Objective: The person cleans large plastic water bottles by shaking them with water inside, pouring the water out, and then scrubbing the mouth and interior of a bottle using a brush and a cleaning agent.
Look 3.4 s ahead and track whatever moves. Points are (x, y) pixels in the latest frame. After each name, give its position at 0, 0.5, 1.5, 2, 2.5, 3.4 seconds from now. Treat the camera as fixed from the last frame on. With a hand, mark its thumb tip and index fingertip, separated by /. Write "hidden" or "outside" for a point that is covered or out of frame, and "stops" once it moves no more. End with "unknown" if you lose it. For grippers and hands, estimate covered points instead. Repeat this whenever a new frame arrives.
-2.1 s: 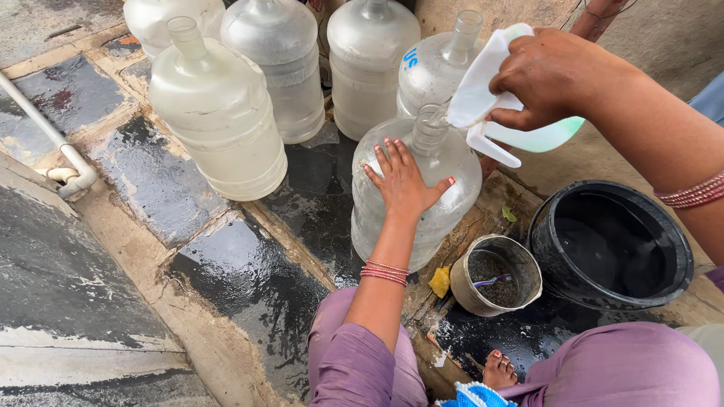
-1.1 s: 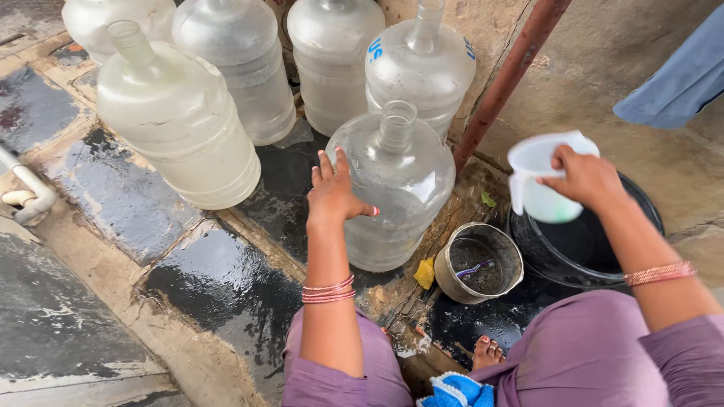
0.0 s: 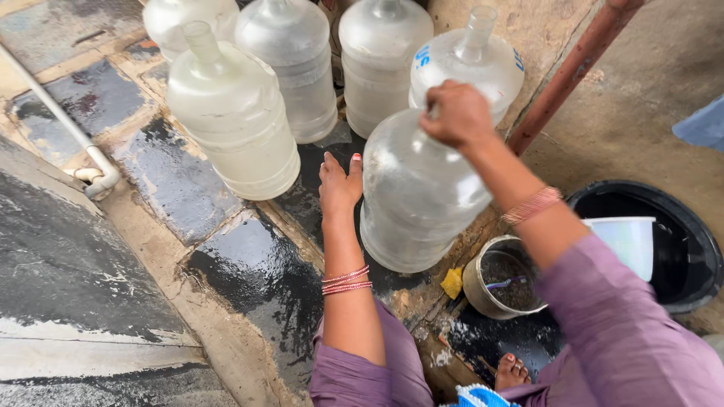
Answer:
large clear plastic water bottle: (421, 190) (523, 119) (487, 122) (503, 87) (481, 161) (457, 152)
left hand: (358, 158)/(323, 154) (343, 136)/(346, 143) (424, 83)/(365, 62) (299, 97)/(324, 93) (364, 122)/(346, 128) (379, 117)/(326, 112)
right hand: (425, 111)/(433, 104) outside/(718, 78) (636, 164)/(592, 171) (715, 136)/(696, 136) (659, 147)/(629, 166) (608, 166)/(588, 169)

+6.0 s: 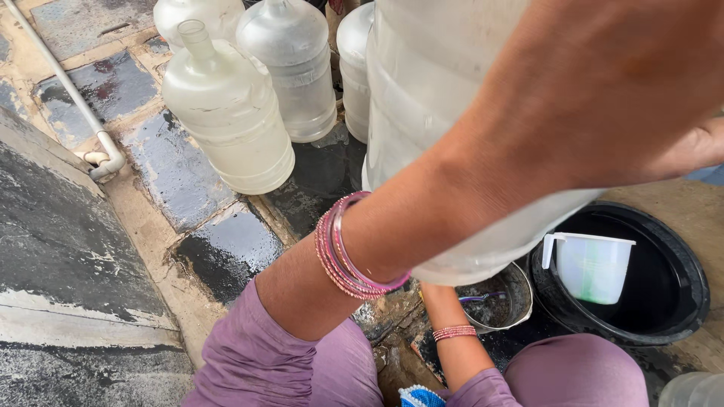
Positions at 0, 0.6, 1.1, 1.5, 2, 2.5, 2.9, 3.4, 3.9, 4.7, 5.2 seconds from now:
large clear plastic water bottle: (441, 102) (556, 59) (513, 75) (514, 73) (500, 70) (507, 74) (505, 101) (476, 120) (478, 118) (462, 120) (447, 121)
left hand: (723, 102)/(723, 17) (487, 185)/(478, 161) (458, 170)/(449, 148) (444, 177)/(435, 157) (450, 180)/(441, 159) (452, 178)/(441, 158) (453, 180)/(441, 160) (453, 181)/(440, 161) (451, 182)/(438, 162) (449, 186)/(434, 165) (446, 178)/(430, 157)
right hand: (441, 214)/(421, 201) (485, 166)/(467, 152) (457, 156)/(440, 145) (443, 164)/(426, 153) (448, 167)/(432, 157) (445, 164)/(429, 155) (456, 173)/(443, 165) (458, 171)/(446, 163) (456, 174)/(443, 167) (439, 182)/(429, 177) (460, 194)/(452, 191)

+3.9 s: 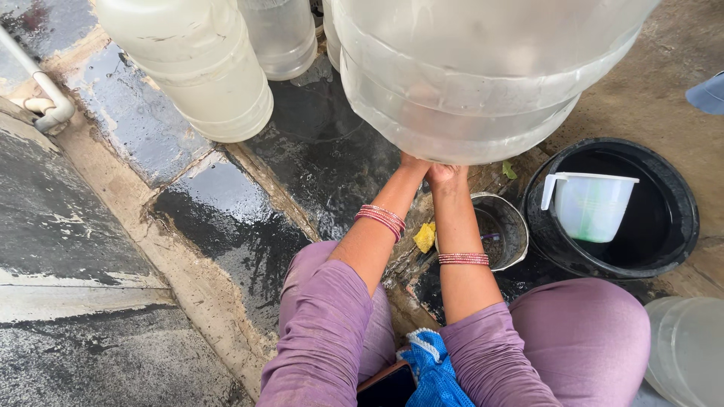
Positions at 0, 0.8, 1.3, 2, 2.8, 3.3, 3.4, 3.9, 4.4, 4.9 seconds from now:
large clear plastic water bottle: (481, 57) (464, 59) (446, 60) outside outside outside outside (254, 18) (387, 131) (424, 152)
left hand: (450, 131)/(435, 109) (448, 135)/(431, 113) (445, 127)/(427, 104) (457, 99)/(438, 78) (463, 91)/(452, 86) (433, 94)/(435, 97) (441, 97)/(444, 99) (462, 141)/(468, 134) (422, 73)/(489, 70) (407, 91)/(408, 109)
right hand: (456, 122)/(442, 114) (438, 132)/(427, 126) (460, 144)/(451, 141) (455, 110)/(437, 102) (460, 93)/(440, 87) (458, 105)/(441, 102) (469, 106)/(451, 103) (533, 114)/(520, 110) (426, 40)/(450, 33) (420, 67)/(445, 57)

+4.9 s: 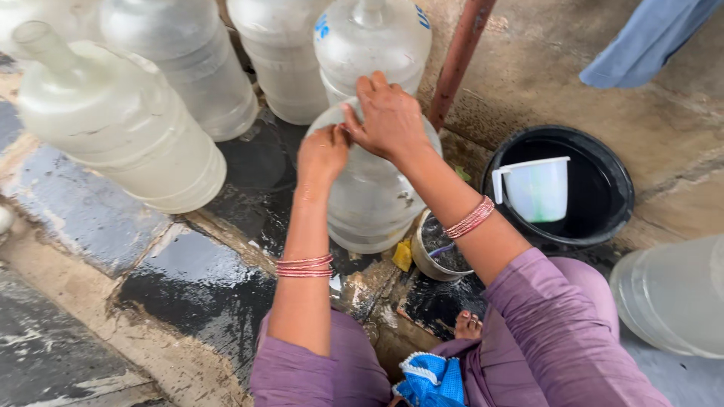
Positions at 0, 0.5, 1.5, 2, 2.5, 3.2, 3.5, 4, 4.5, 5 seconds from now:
large clear plastic water bottle: (371, 181) (366, 175) (366, 175) (366, 175) (366, 175) (366, 175) (366, 175) (366, 175) (365, 57) (342, 212)
white plastic mug with handle: (536, 189) (524, 190) (547, 171) (440, 105) (440, 72) (466, 96) (541, 161) (576, 185) stops
left hand: (342, 126)/(348, 141) (367, 173)/(331, 119) (364, 164)/(320, 127) (367, 152)/(316, 129) (373, 146)/(334, 121) (401, 158)/(349, 126) (346, 149)/(309, 135) (301, 156)/(290, 157) (162, 137)/(171, 141) (223, 160)/(186, 196)
right hand: (347, 105)/(367, 91) (506, 182)/(513, 161) (538, 170)/(553, 163) (447, 110)/(457, 86) (431, 90)/(442, 69) (452, 112)/(468, 91) (537, 174)/(549, 165) (354, 134)/(372, 76) outside (461, 156)/(455, 186)

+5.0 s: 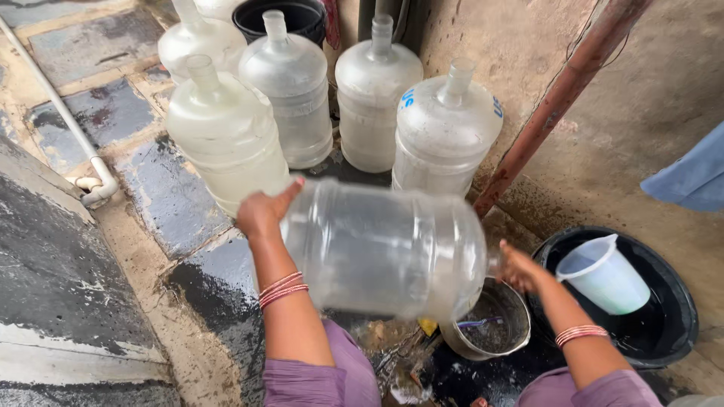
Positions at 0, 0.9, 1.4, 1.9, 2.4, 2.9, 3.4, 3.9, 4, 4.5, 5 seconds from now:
large clear plastic water bottle: (385, 251) (430, 227) (445, 179) (425, 139) (417, 221) (452, 139) (397, 251) (447, 149) (432, 155) (404, 208) (535, 113)
left hand: (302, 181)/(264, 202) (320, 154)/(310, 179) (306, 135)/(313, 143) (263, 137)/(267, 137) (327, 162)/(298, 181) (281, 134)/(292, 121) (326, 181)/(285, 198) (311, 149)/(285, 102) (326, 141)/(294, 114) (317, 167)/(281, 173) (480, 37)/(458, 12)
right hand: (509, 231)/(498, 259) (574, 220)/(555, 241) (578, 207)/(548, 220) (599, 187)/(581, 188) (561, 206)/(544, 227) (614, 195)/(595, 179) (520, 239)/(509, 264) (596, 189)/(572, 168) (569, 198)/(549, 192) (547, 203)/(530, 215) (470, 195)/(473, 180)

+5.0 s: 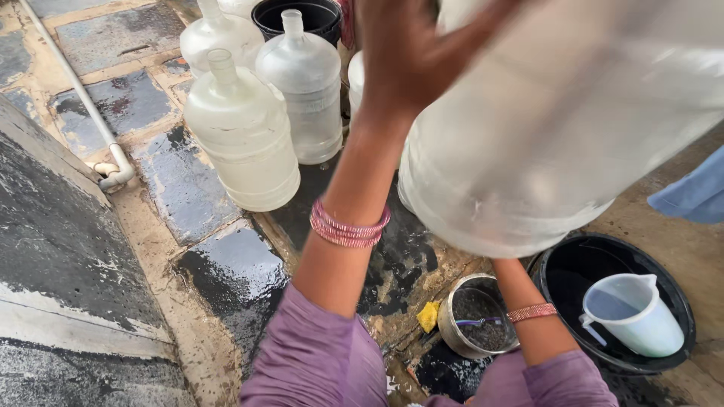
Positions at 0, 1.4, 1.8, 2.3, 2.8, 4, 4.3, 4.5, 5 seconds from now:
large clear plastic water bottle: (543, 113) (502, 76) (486, 78) (478, 110) (522, 118) (474, 97) (475, 82) (497, 47) (445, 70)
left hand: (490, 33)/(469, 8) (427, 190)/(443, 190) (427, 193)/(444, 193) (428, 189)/(442, 188) (427, 181)/(441, 179) (413, 182)/(436, 173) (420, 174)/(439, 165) (416, 180)/(443, 176) (428, 182)/(442, 179)
right hand: (477, 195)/(481, 181) (426, 194)/(443, 180) (433, 194)/(444, 188) (430, 203)/(449, 188) (455, 177)/(469, 165) (421, 198)/(440, 184) (431, 192)/(447, 177) (450, 172)/(478, 159) (435, 191)/(456, 179)

